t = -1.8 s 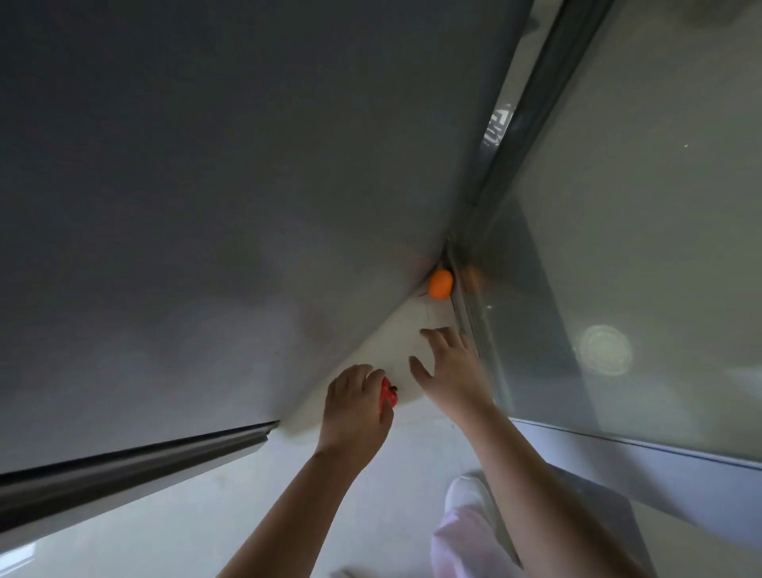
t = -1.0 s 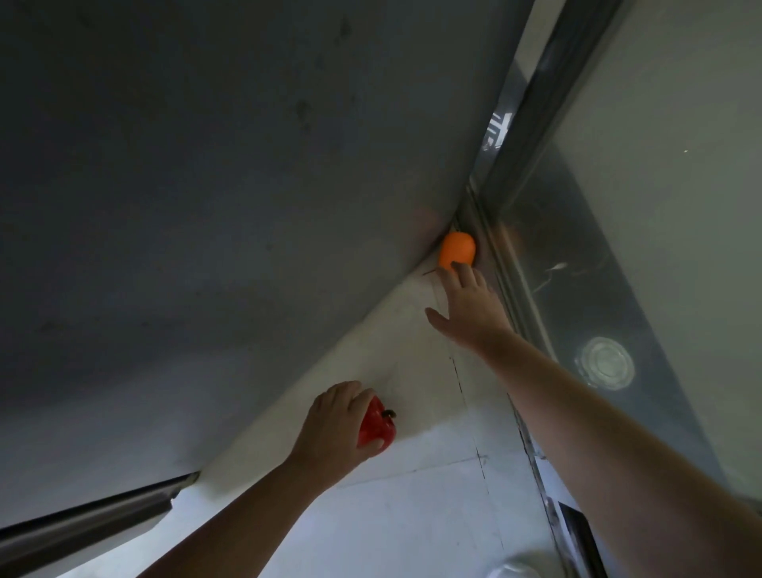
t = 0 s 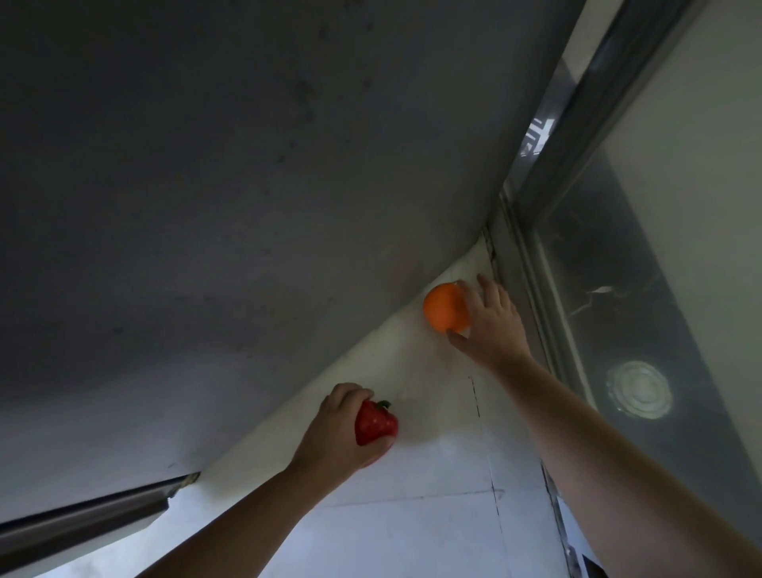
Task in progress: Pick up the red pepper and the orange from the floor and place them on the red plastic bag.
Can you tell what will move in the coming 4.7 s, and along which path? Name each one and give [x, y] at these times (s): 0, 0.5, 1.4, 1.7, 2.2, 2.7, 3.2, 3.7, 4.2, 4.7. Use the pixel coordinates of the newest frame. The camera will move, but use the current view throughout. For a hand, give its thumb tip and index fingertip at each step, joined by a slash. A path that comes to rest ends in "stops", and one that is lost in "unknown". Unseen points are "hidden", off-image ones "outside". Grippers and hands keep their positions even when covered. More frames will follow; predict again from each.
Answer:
red bell pepper: [374, 424] [350, 431] [288, 567] hidden hidden hidden hidden hidden hidden hidden
orange: [448, 307] [416, 323] [477, 437] hidden hidden hidden hidden hidden hidden hidden
left hand: [396, 438]/[376, 385] [372, 443]/[352, 389] [315, 550]/[268, 492] unknown
right hand: [450, 328]/[464, 275] [411, 350]/[414, 297] [440, 484]/[489, 381] unknown

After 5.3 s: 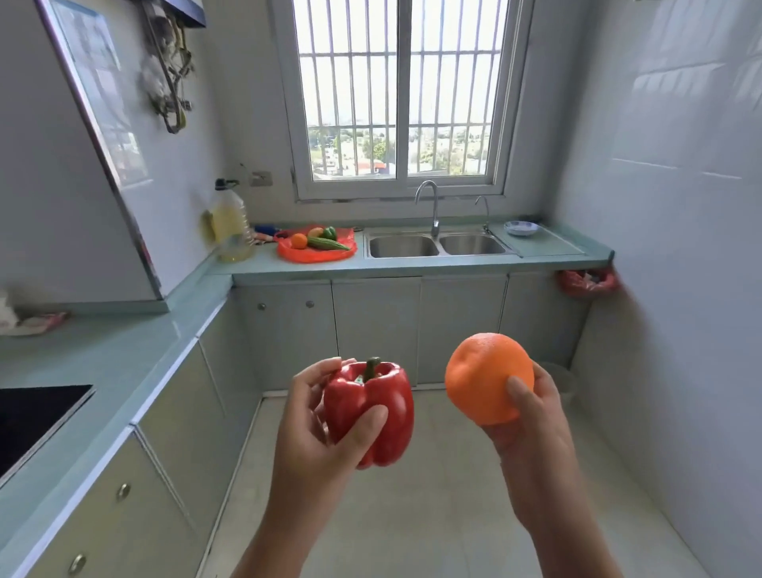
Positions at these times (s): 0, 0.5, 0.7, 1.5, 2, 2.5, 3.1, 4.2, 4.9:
red bell pepper: [369, 412] [314, 295] [280, 259] [329, 201] [308, 210] [306, 227] [315, 240] stops
orange: [489, 378] [377, 282] [333, 245] [357, 199] [335, 207] [329, 220] [336, 237] stops
left hand: [385, 428]/[351, 366] [325, 294]/[303, 284] [283, 256]/[270, 252] [336, 199]/[323, 199] [311, 207]/[303, 209] [312, 228]/[301, 224] [321, 248]/[313, 235] [317, 254]/[313, 237] [303, 213]/[301, 210]
right hand: [509, 406]/[494, 354] [374, 275]/[382, 276] [334, 242]/[339, 238] [355, 199]/[361, 193] [330, 207]/[338, 201] [322, 220]/[332, 213] [331, 238]/[337, 230] [331, 235]/[336, 228] [309, 216]/[312, 212]

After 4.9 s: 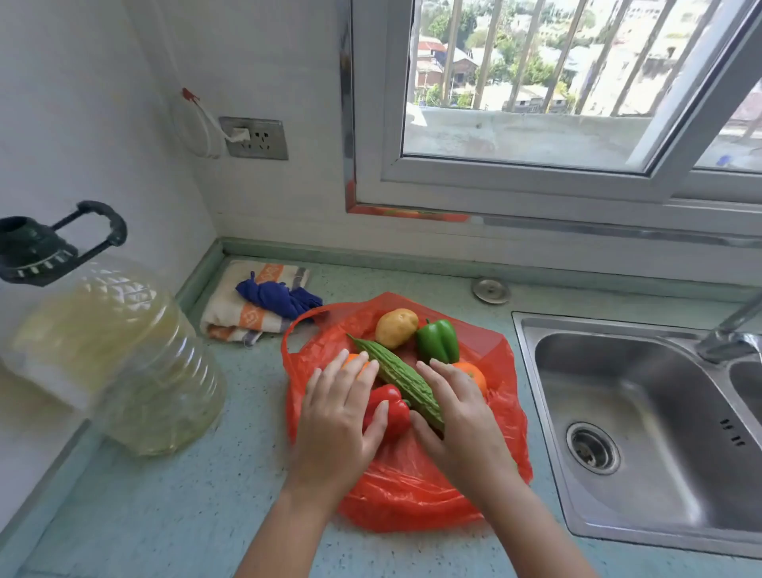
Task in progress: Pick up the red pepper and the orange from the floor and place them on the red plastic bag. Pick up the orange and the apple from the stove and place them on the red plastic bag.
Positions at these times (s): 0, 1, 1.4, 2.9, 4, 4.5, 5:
left hand: [386, 399]/[377, 362] outside unknown
right hand: [410, 407]/[418, 364] outside/[369, 525] outside unknown

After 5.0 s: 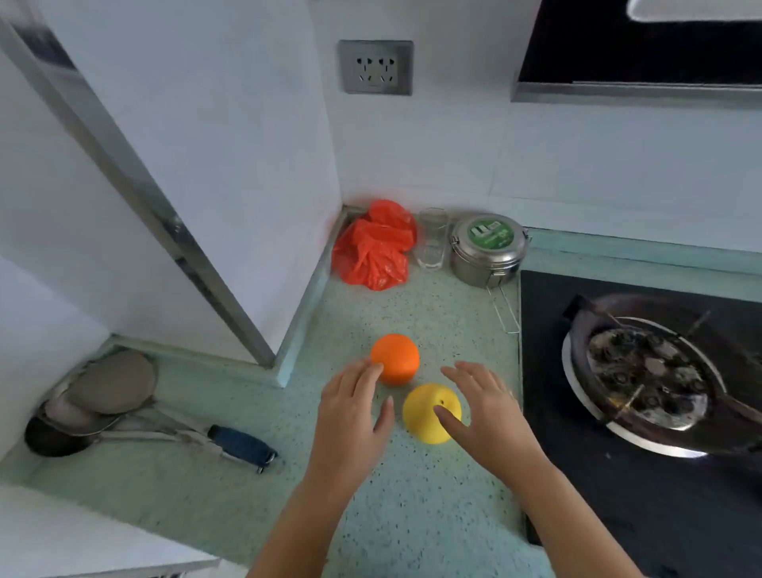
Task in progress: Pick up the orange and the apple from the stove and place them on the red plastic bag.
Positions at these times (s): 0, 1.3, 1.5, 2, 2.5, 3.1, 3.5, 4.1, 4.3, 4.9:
orange: [394, 359] [404, 357] [405, 364] [509, 455] outside hidden hidden hidden hidden hidden
yellow apple: [431, 412] [422, 412] [433, 425] [574, 560] outside hidden hidden hidden hidden hidden
left hand: [389, 394]/[381, 366] [414, 383]/[410, 339] [418, 388]/[410, 339] [519, 494]/[520, 413] outside unknown
right hand: [434, 403]/[440, 362] [396, 412]/[428, 378] [406, 424]/[445, 391] [536, 548]/[613, 538] unknown

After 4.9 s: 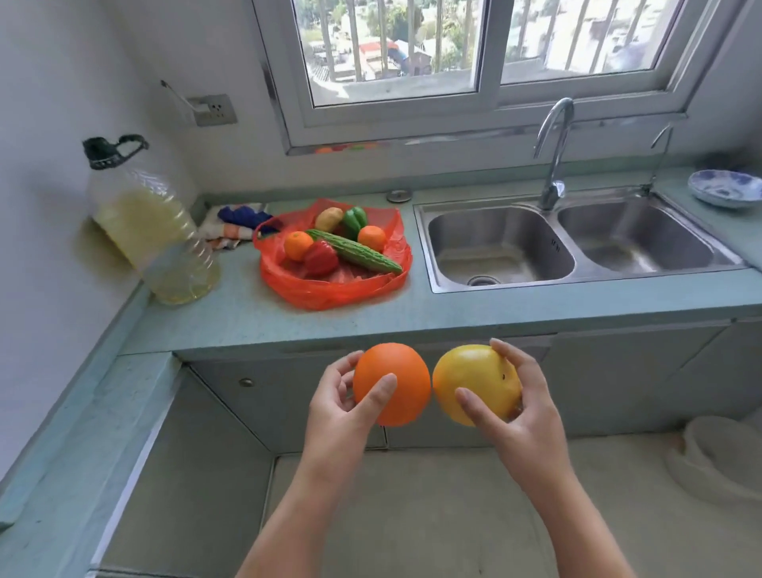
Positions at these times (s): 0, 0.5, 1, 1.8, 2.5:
orange: [392, 384] [322, 262] [334, 241] stops
yellow apple: [475, 385] [386, 255] [362, 237] [363, 233] [333, 209]
left hand: [399, 383]/[371, 349] [334, 264]/[311, 251] [348, 250]/[332, 233] [347, 251]/[337, 250] [313, 227]/[307, 225]
right hand: [463, 403]/[488, 339] [375, 260]/[395, 234] [350, 240]/[366, 219] [352, 237]/[361, 219] [325, 214]/[332, 194]

